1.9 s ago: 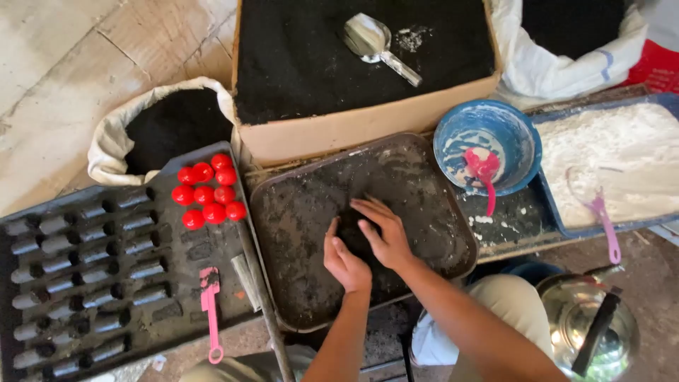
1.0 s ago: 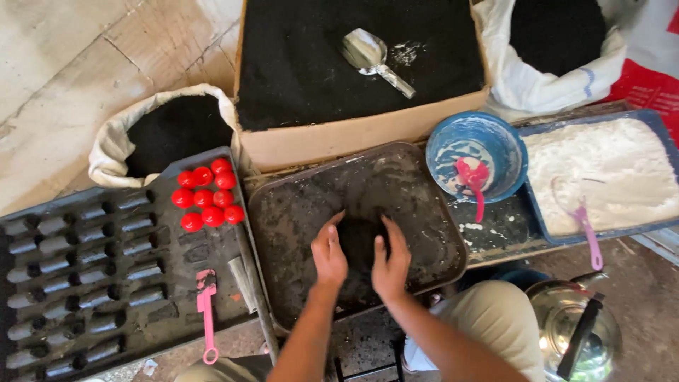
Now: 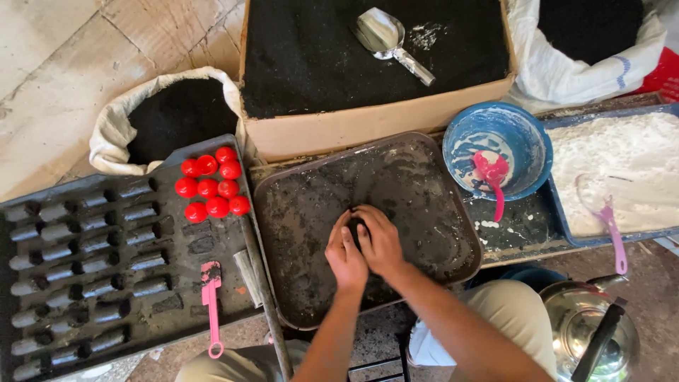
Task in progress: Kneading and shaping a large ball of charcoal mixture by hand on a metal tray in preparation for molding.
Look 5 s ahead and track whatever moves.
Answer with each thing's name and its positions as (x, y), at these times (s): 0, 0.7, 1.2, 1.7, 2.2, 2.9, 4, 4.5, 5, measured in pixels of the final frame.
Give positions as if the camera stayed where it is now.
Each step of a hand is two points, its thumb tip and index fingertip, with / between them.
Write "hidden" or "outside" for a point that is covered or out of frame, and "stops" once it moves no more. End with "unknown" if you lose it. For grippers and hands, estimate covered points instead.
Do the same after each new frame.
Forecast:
left hand: (342, 226)/(350, 215) (335, 206)/(358, 203) (354, 208)/(361, 208) (328, 251)/(333, 229) (348, 226)/(348, 208) (362, 204)/(366, 197) (342, 213)/(355, 204) (341, 216)/(346, 203) (326, 225)/(338, 212)
right hand: (360, 225)/(352, 214) (380, 246)/(397, 223) (355, 227)/(363, 212) (382, 210)/(372, 196) (368, 217)/(352, 206) (357, 224)/(373, 207) (363, 214)/(358, 207) (358, 201)/(349, 205) (389, 214)/(385, 198)

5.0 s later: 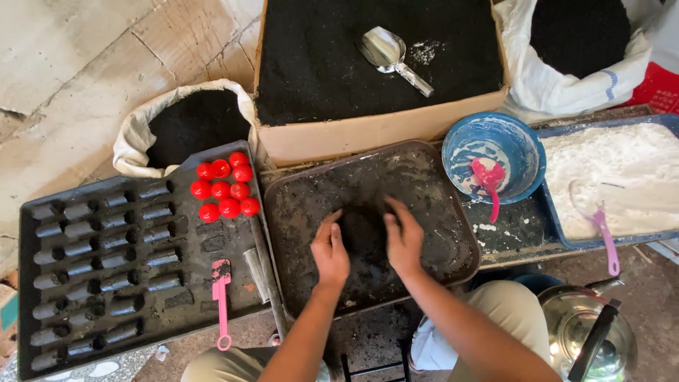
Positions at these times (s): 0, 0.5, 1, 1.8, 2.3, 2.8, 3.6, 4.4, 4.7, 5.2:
left hand: (331, 223)/(341, 212) (352, 203)/(366, 204) (344, 214)/(360, 215) (336, 216)/(346, 210) (344, 238)/(340, 222) (350, 231)/(342, 219) (351, 193)/(347, 197) (365, 224)/(346, 227) (352, 226)/(351, 228) (342, 224)/(348, 213)
right hand: (390, 214)/(386, 199) (362, 230)/(378, 215) (364, 224)/(364, 216) (360, 238)/(374, 212) (347, 263)/(359, 215) (362, 251)/(359, 213) (374, 212)/(386, 211) (368, 231)/(370, 195) (359, 270)/(347, 213) (367, 244)/(353, 214)

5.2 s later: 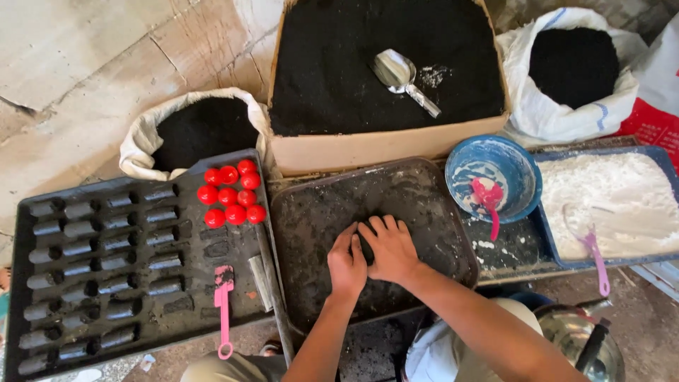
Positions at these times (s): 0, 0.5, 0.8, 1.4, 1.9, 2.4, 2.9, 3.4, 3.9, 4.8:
lump of black charcoal mixture: (368, 246) (361, 233) (358, 230) (355, 233) (359, 238) (360, 246) (356, 245) (356, 247) (356, 244) (363, 239)
left hand: (350, 236)/(355, 225) (345, 218)/(350, 213) (347, 217)/(349, 212) (345, 213)/(346, 226) (348, 222)/(349, 223) (356, 254)/(355, 242) (356, 258)/(355, 247) (351, 255)/(354, 251) (354, 253)/(354, 248) (345, 240)/(342, 225)
right hand: (371, 257)/(359, 227) (357, 242)/(358, 227) (352, 239)/(357, 228) (351, 236)/(360, 231) (360, 243)/(355, 221) (356, 233)/(362, 227) (361, 228)/(367, 242) (358, 225)/(364, 242) (357, 218)/(360, 233) (377, 223)/(376, 232)

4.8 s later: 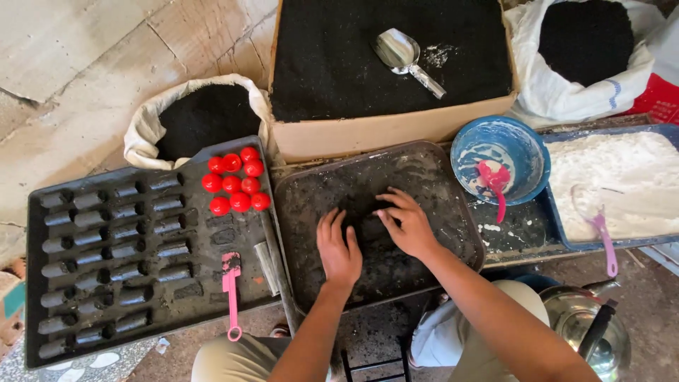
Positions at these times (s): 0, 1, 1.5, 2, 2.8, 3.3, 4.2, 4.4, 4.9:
lump of black charcoal mixture: (367, 225) (371, 225) (370, 224) (374, 223) (375, 216) (372, 215) (374, 227) (372, 216) (371, 211)
left hand: (348, 226)/(345, 211) (363, 226)/(356, 205) (364, 228)/(357, 207) (358, 228)/(358, 206) (363, 210)/(362, 196) (354, 202)/(366, 224) (364, 219)/(366, 230) (367, 218)/(364, 209) (363, 217)/(366, 193)
right hand: (381, 209)/(380, 218) (359, 207)/(366, 207) (359, 202)/(370, 216) (371, 194)/(379, 204) (374, 205)/(372, 200) (373, 197)/(383, 216) (378, 224)/(383, 226) (375, 212)/(376, 197) (365, 209)/(368, 203)

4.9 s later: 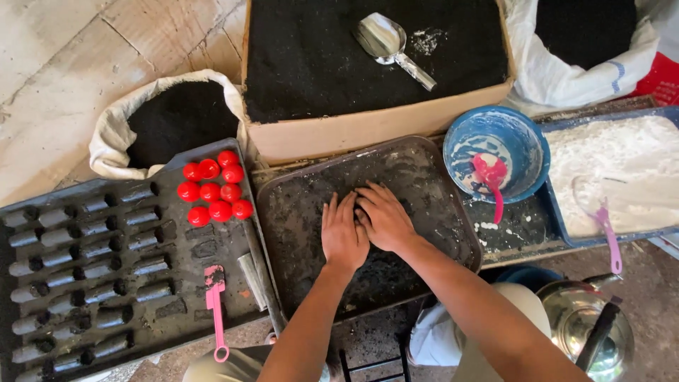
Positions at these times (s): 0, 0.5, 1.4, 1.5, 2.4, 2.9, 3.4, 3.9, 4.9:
lump of black charcoal mixture: (362, 214) (362, 214) (364, 232) stops
left hand: (354, 222)/(355, 195) (357, 226)/(357, 199) (346, 231)/(344, 214) stops
right hand: (356, 212)/(359, 204) (352, 191)/(362, 202) (354, 233)/(359, 211) (350, 230)/(350, 215) (343, 213)/(360, 229) (339, 208)/(354, 216) (357, 208)/(358, 196) (364, 226)/(360, 211) (346, 213)/(362, 227)

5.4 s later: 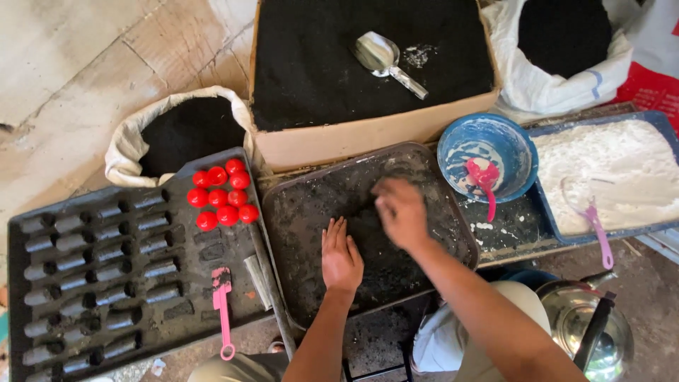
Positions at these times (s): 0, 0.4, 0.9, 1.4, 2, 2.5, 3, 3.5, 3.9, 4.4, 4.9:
lump of black charcoal mixture: (369, 230) (365, 236) (364, 230) (364, 235) (364, 233) (364, 231) (374, 234) (377, 243) (370, 243) (371, 248) (366, 247)
left hand: (347, 235)/(346, 221) (348, 235)/(346, 220) (349, 235)/(347, 219) (349, 238)/(346, 220) (353, 240)/(347, 222) (347, 240)/(346, 222) (345, 236)/(344, 220) (380, 285)/(343, 244) (391, 288)/(347, 228) (360, 312)/(352, 232) (363, 284)/(355, 221)
right hand: (377, 196)/(378, 199) (364, 216)/(362, 202) (353, 228)/(366, 236) (362, 242)/(360, 240) (349, 227)/(364, 240) (348, 209)/(359, 225) (392, 212)/(387, 198) (400, 290)/(402, 215) (381, 287)/(371, 218) (387, 288)/(378, 217) (370, 280)/(372, 218)

